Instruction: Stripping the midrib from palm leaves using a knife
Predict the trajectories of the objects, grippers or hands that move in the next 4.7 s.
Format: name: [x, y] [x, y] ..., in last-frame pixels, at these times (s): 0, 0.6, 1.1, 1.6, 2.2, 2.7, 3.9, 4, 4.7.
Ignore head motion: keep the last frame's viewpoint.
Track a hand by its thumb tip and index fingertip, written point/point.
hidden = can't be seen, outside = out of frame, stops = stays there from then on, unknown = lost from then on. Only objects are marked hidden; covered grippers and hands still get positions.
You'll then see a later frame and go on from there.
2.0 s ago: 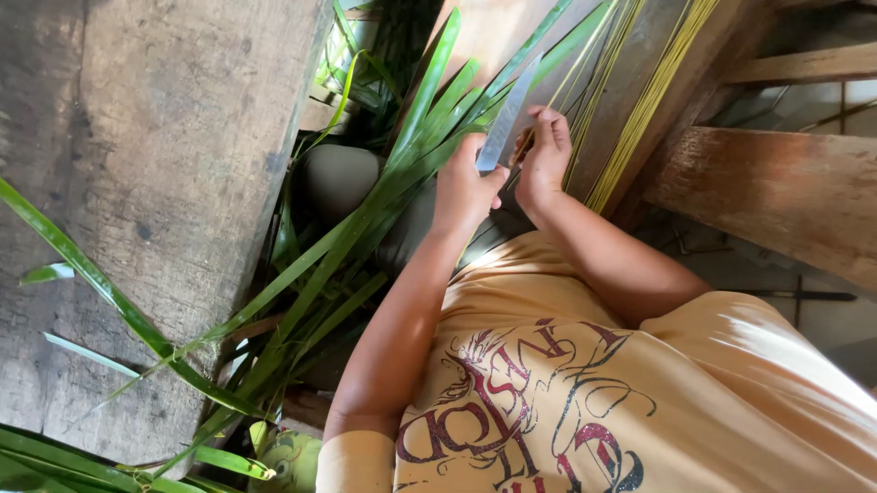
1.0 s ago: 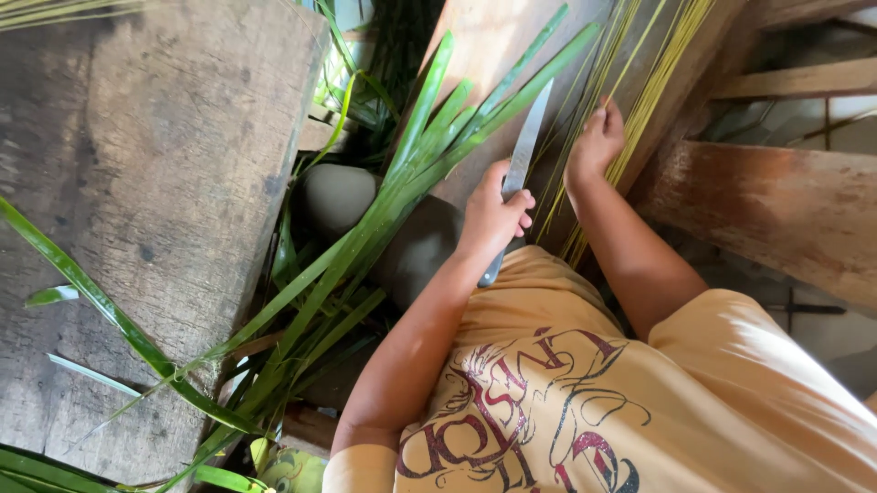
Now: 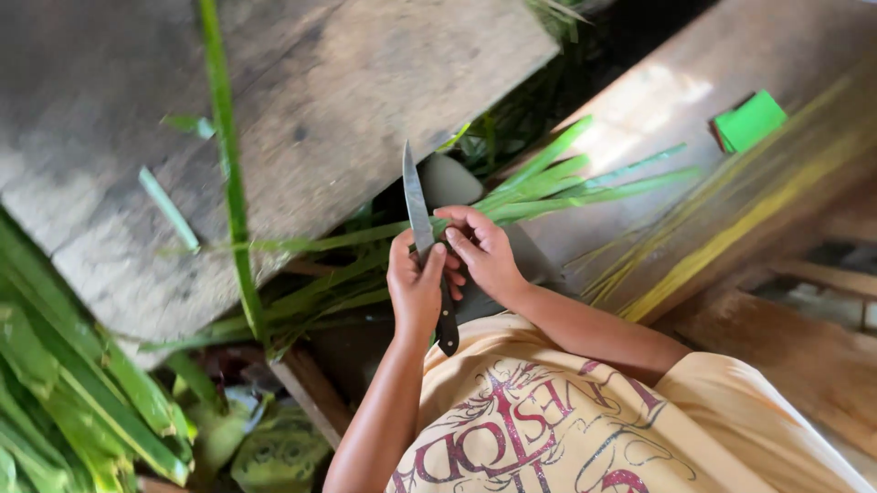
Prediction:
black-handled knife: [426, 246] [231, 361] [127, 456] [121, 456] [96, 460] [91, 456] [205, 358] [211, 359] [273, 324]
green palm leaf with midrib: hidden hidden hidden hidden [83, 384] [78, 370] [163, 318] [165, 317] [208, 283]
long narrow green leaf strip: [232, 164] [232, 164] [232, 164] [232, 164] [232, 164] [232, 164] [222, 204] [229, 193] [326, 194]
left hand: [436, 248]/[428, 233] [242, 362]/[231, 347] [135, 457]/[117, 445] [131, 464]/[113, 450] [101, 464]/[81, 445] [97, 459]/[72, 445] [230, 350]/[229, 356] [234, 349]/[232, 354] [304, 321]/[294, 316]
right hand: [445, 237]/[433, 217] [276, 338]/[245, 318] [181, 402]/[180, 388] [154, 406]/[166, 396] [129, 405]/[121, 398] [100, 381]/[106, 384] [266, 296]/[197, 254] [267, 289]/[215, 251] [324, 300]/[332, 290]

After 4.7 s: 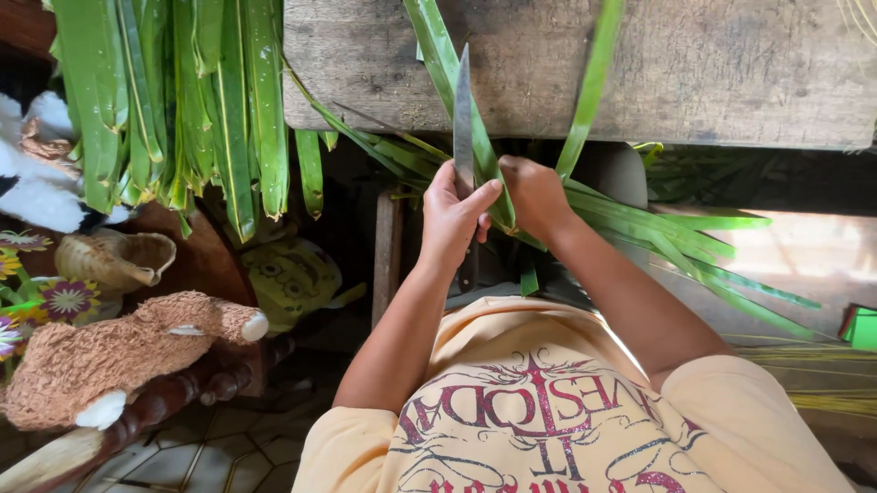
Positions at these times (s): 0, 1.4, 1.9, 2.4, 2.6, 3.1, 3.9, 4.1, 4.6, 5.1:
black-handled knife: [465, 167] [528, 220] [538, 217] [547, 214] [530, 178] [541, 196] [530, 176] [547, 186] [533, 178] [555, 192]
green palm leaf with midrib: [452, 85] [491, 118] [514, 121] [522, 120] [507, 124] [522, 132] [507, 131] [533, 146] [535, 149] [562, 169]
long narrow green leaf strip: [589, 96] [579, 179] stops
left hand: [496, 186]/[483, 174] [529, 223]/[528, 193] [533, 221]/[538, 193] [543, 220]/[546, 193] [522, 192]/[522, 165] [539, 210]/[537, 181] [533, 190]/[525, 161] [547, 198]/[542, 168] [534, 187]/[529, 156] [556, 203]/[553, 167]
right hand: [489, 184]/[503, 181] [534, 207]/[537, 212] [560, 208]/[563, 211] [567, 211]/[559, 221] [563, 234]/[555, 244] [553, 213]/[551, 197] [563, 207]/[560, 199] [557, 185]/[555, 180] [586, 212]/[583, 211] [565, 189]/[563, 187]

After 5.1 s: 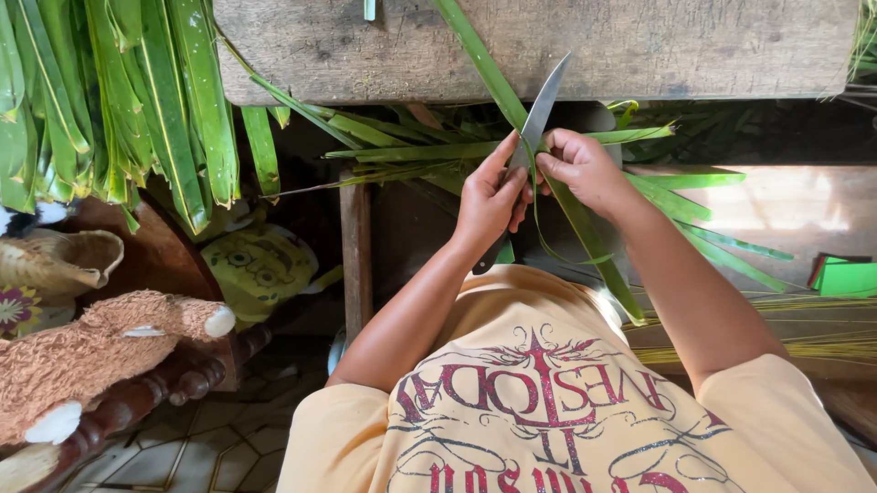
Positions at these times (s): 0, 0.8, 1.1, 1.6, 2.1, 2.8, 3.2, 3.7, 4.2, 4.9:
black-handled knife: [521, 159] [511, 148] [504, 144] [499, 138] [455, 128] [451, 127] [473, 136] [462, 137] [466, 141] [454, 141]
green palm leaf with midrib: [528, 134] [509, 129] [496, 122] [476, 109] [461, 122] [479, 131] [503, 148] [487, 149] [492, 148] [482, 136]
left hand: [522, 171]/[516, 132] [511, 164]/[493, 129] [507, 163]/[490, 127] [502, 157]/[485, 121] [459, 140]/[443, 109] [455, 141]/[441, 110] [477, 152]/[465, 117] [465, 155]/[454, 116] [466, 163]/[457, 123] [454, 160]/[444, 117]
right hand: [532, 156]/[531, 154] [528, 147]/[522, 140] [532, 147]/[527, 148] [535, 140]/[526, 140] [556, 162]/[549, 164] [540, 153]/[534, 155] [497, 136]/[489, 135] [478, 135]/[473, 129] [472, 130]/[478, 128] [460, 145]/[470, 138]

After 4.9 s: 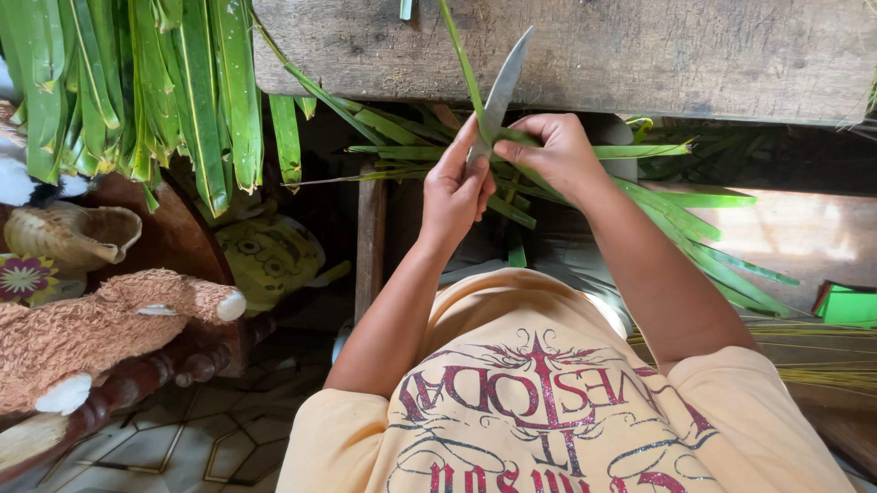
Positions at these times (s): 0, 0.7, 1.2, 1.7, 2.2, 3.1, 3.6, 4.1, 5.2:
black-handled knife: [482, 142] [514, 157] [525, 162] [521, 163] [493, 137] [466, 124] [448, 112] [524, 152] [540, 171]
green palm leaf with midrib: [510, 140] [511, 132] [527, 132] [532, 136] [519, 148] [499, 160] [499, 153] [536, 158] [546, 133]
left hand: [481, 161]/[474, 118] [513, 172]/[501, 119] [519, 178]/[508, 123] [518, 170]/[516, 126] [495, 153]/[488, 108] [471, 138]/[456, 92] [447, 123]/[407, 75] [522, 161]/[525, 121] [538, 180]/[537, 133]
right hand: [487, 147]/[497, 141] [515, 173]/[497, 111] [535, 156]/[529, 155] [537, 145]/[532, 154] [517, 155]/[513, 134] [537, 188]/[497, 129] [548, 181]/[510, 129] [538, 171]/[564, 91] [555, 149]/[548, 150]

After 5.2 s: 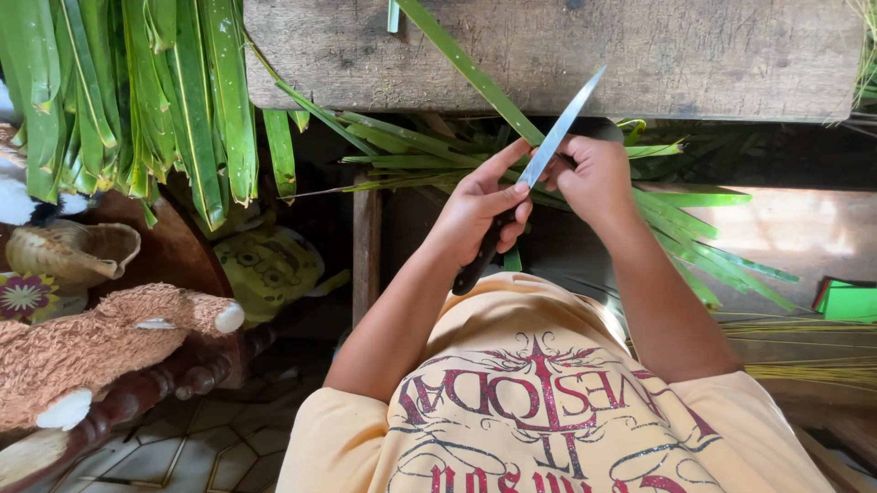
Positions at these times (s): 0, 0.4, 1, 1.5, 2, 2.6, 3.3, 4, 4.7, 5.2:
black-handled knife: [529, 178] [518, 169] [472, 137] [471, 135] [486, 139] [473, 127] [452, 119] [515, 159] [431, 125] [520, 176]
green palm leaf with midrib: [534, 140] [524, 143] [506, 151] [500, 143] [502, 139] [499, 149] [514, 135] [528, 162] [521, 157] [521, 139]
left hand: [527, 187]/[525, 140] [517, 174]/[515, 138] [476, 147]/[465, 111] [472, 144]/[463, 107] [488, 154]/[481, 113] [475, 144]/[466, 105] [456, 137]/[423, 87] [515, 175]/[514, 133] [436, 133]/[423, 101] [519, 179]/[516, 142]
right hand: [545, 155]/[537, 156] [534, 162]/[534, 168] [518, 167]/[511, 163] [522, 173]/[505, 149] [512, 152]/[498, 130] [507, 162]/[492, 134] [534, 154]/[519, 130] [521, 167]/[518, 161] [544, 188]/[542, 189] [526, 160]/[536, 163]

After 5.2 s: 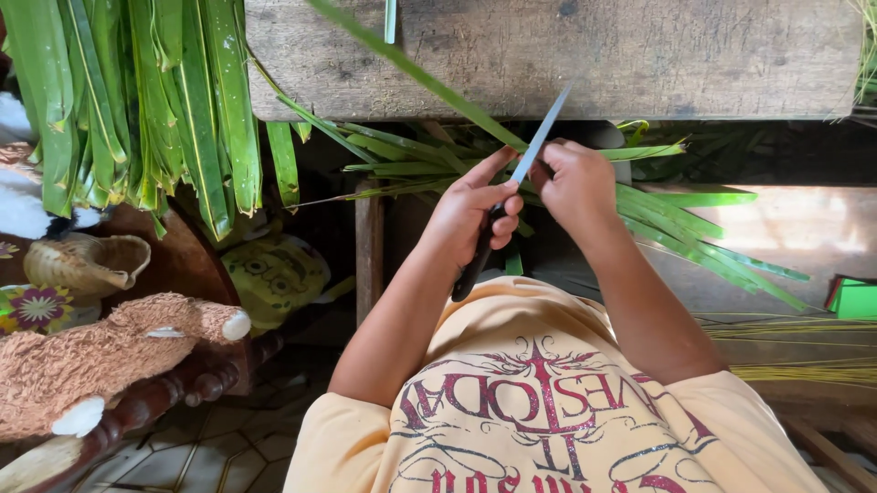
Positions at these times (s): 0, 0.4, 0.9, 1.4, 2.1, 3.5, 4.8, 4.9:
black-handled knife: [517, 181] [512, 170] [463, 145] [441, 128] [473, 143] [425, 124] [472, 147] [469, 144]
green palm leaf with midrib: [518, 144] [506, 140] [482, 139] [463, 144] [489, 160] [492, 176] [582, 150] [569, 163]
left hand: [515, 184]/[512, 147] [507, 181]/[505, 151] [467, 156]/[453, 123] [442, 144]/[428, 113] [478, 161]/[467, 122] [432, 137]/[414, 105] [473, 159]/[468, 131] [470, 157]/[467, 130]
right hand: [524, 165]/[534, 167] [527, 171]/[522, 159] [511, 175]/[491, 137] [513, 193]/[488, 152] [481, 159]/[478, 140] [502, 174]/[489, 167] [615, 149]/[600, 144] [605, 167]/[588, 161]

